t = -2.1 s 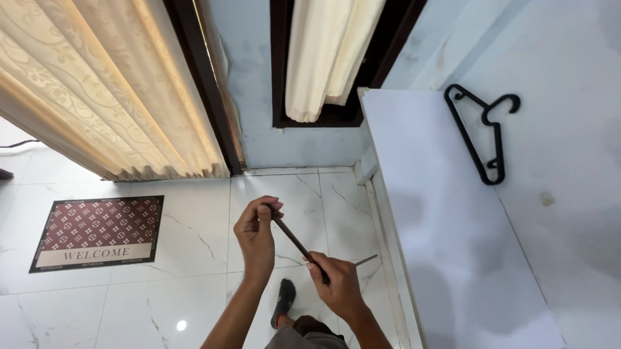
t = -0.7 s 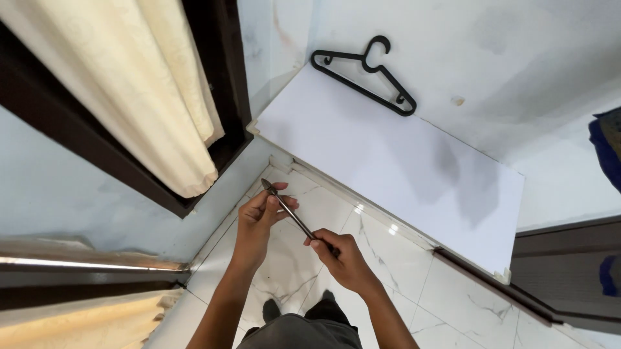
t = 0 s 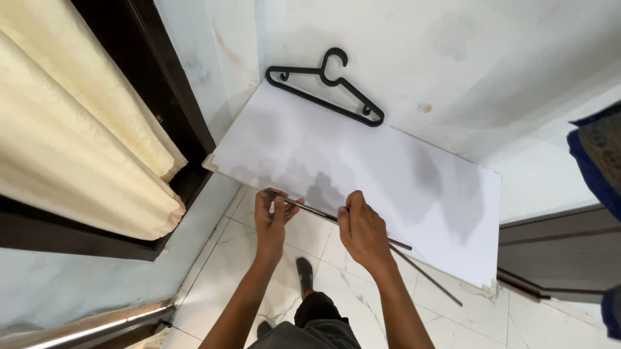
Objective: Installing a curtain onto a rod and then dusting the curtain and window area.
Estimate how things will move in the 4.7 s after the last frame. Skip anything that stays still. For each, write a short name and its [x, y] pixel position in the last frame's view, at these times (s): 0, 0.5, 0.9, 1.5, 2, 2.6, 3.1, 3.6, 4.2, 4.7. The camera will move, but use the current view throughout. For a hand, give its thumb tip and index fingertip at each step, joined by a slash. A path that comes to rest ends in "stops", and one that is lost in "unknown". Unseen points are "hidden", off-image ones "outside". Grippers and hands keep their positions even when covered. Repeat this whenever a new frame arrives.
pair of thin metal curtain rods: [354, 226] [362, 207] [359, 203] [334, 171] [334, 171] [334, 171] [334, 171] [334, 171] hidden hidden
short narrow cream curtain: [63, 126] [63, 126] [63, 126] [63, 126] [63, 126] [63, 126] [63, 126] [63, 126] outside outside
left hand: [279, 197]/[281, 195] [294, 169]/[290, 168] [298, 176]/[276, 167] [223, 332]/[216, 321] outside outside outside outside outside outside
right hand: [343, 207]/[350, 209] [310, 168]/[316, 170] [305, 168]/[307, 166] [221, 248]/[218, 242] outside outside outside [87, 300]/[85, 296] outside outside

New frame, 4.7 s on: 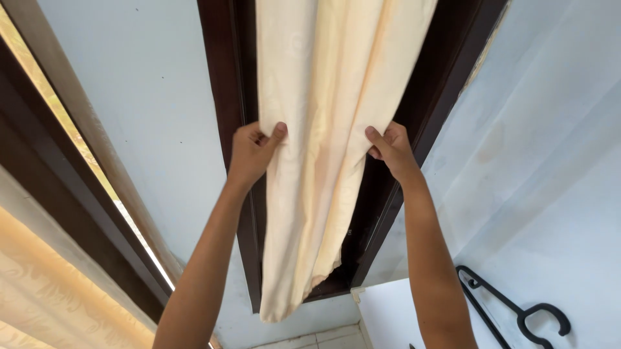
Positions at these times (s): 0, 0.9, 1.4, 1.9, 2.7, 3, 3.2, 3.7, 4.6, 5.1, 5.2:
short narrow cream curtain: [328, 116] [306, 102] [250, 131] [308, 156] [279, 288] stops
left hand: [283, 124]/[280, 142] [160, 123]/[164, 131] [214, 210]/[212, 218] [262, 308]/[230, 283] outside outside outside unknown
right hand: [370, 124]/[363, 133] [414, 136]/[413, 121] [278, 251]/[272, 239] [258, 280]/[259, 261] outside outside outside unknown

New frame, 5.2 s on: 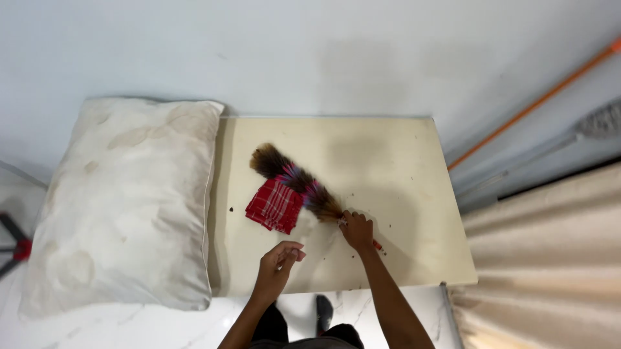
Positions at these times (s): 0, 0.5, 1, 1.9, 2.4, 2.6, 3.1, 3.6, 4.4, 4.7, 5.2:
brown and pink feather duster: [310, 192] [374, 238] outside hidden hidden hidden hidden hidden hidden hidden hidden
left hand: [296, 254]/[302, 250] [341, 256]/[347, 235] outside unknown
right hand: [340, 225]/[347, 217] [367, 306]/[369, 304] outside outside unknown

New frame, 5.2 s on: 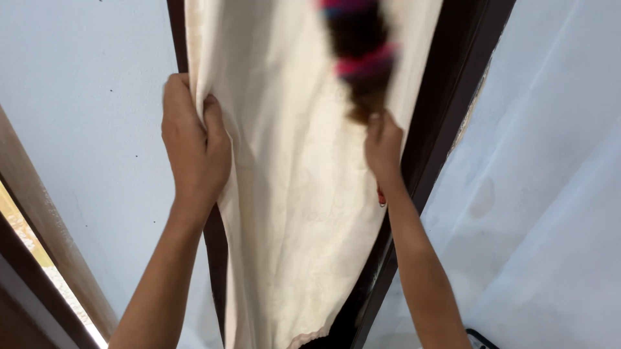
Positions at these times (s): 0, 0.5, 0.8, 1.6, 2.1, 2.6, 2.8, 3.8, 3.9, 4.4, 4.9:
short narrow cream curtain: [296, 126] [287, 134] [293, 138] [342, 161] [381, 187] [397, 207] [391, 214] [377, 225] [378, 226] [382, 228] [372, 228]
brown and pink feather duster: [361, 41] [384, 107] [342, 149] [386, 248] [411, 312] outside outside [403, 328] [409, 348] outside outside
left hand: [206, 101]/[208, 91] [220, 118]/[215, 108] [250, 139]/[232, 128] [302, 231]/[302, 235] [325, 267]/[328, 266] [328, 308]/[334, 303] [329, 308]/[336, 297] [330, 330]/[332, 329] [333, 328]/[329, 347] [333, 329]/outside [325, 326]/outside
right hand: [368, 119]/[366, 124] [364, 173]/[359, 176] [345, 208]/[335, 205] [362, 309]/[348, 319] outside outside outside outside outside outside outside

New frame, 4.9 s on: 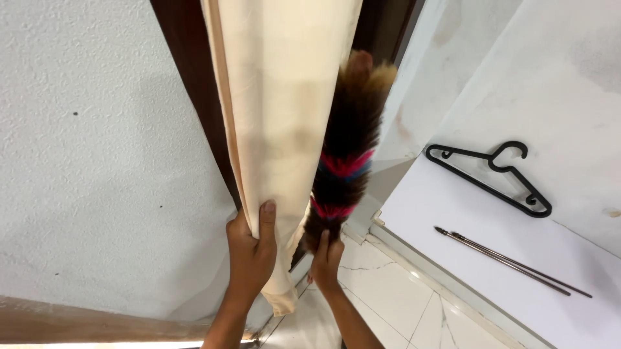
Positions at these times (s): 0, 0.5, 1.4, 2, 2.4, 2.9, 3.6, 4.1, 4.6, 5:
short narrow cream curtain: [281, 73] [278, 71] [303, 69] [299, 80] [301, 87] [315, 88] [305, 91] [300, 93] [315, 94] [325, 89]
brown and pink feather duster: [339, 191] [337, 203] [317, 227] [323, 247] [327, 274] [324, 275] [333, 241] [336, 235] [349, 234] [363, 266]
left hand: [271, 203]/[274, 226] [270, 212]/[279, 233] [267, 186]/[278, 190] [306, 218]/[283, 183] [293, 217]/[299, 208] [301, 244]/[296, 243] [306, 247]/[298, 255] [298, 225]/[295, 247] [312, 238]/[300, 229] [348, 241]/[343, 243]
right hand: [326, 227]/[314, 230] [326, 235]/[316, 242] [306, 279]/[294, 282] [307, 295]/[294, 301] [315, 314]/[306, 311] [311, 307]/[302, 308] [315, 279]/[307, 274] [316, 275]/[308, 269] [326, 281]/[312, 285] [353, 312]/[344, 323]

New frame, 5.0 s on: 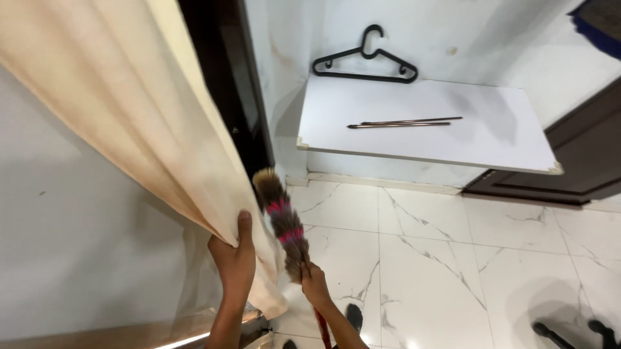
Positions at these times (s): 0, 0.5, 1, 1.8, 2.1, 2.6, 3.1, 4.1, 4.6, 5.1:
short narrow cream curtain: [126, 87] [226, 164] stops
brown and pink feather duster: [287, 225] [440, 139] [511, 122] [473, 87] [473, 87] [473, 87] [473, 87] [473, 87] [473, 87] [539, 141]
left hand: [246, 214]/[247, 218] [379, 166]/[343, 155] [527, 179]/[534, 148] outside outside outside outside outside outside outside
right hand: [303, 264]/[300, 278] [441, 186]/[433, 191] [501, 163]/[504, 163] [546, 163]/[544, 157] outside outside outside outside outside [543, 179]/[538, 169]

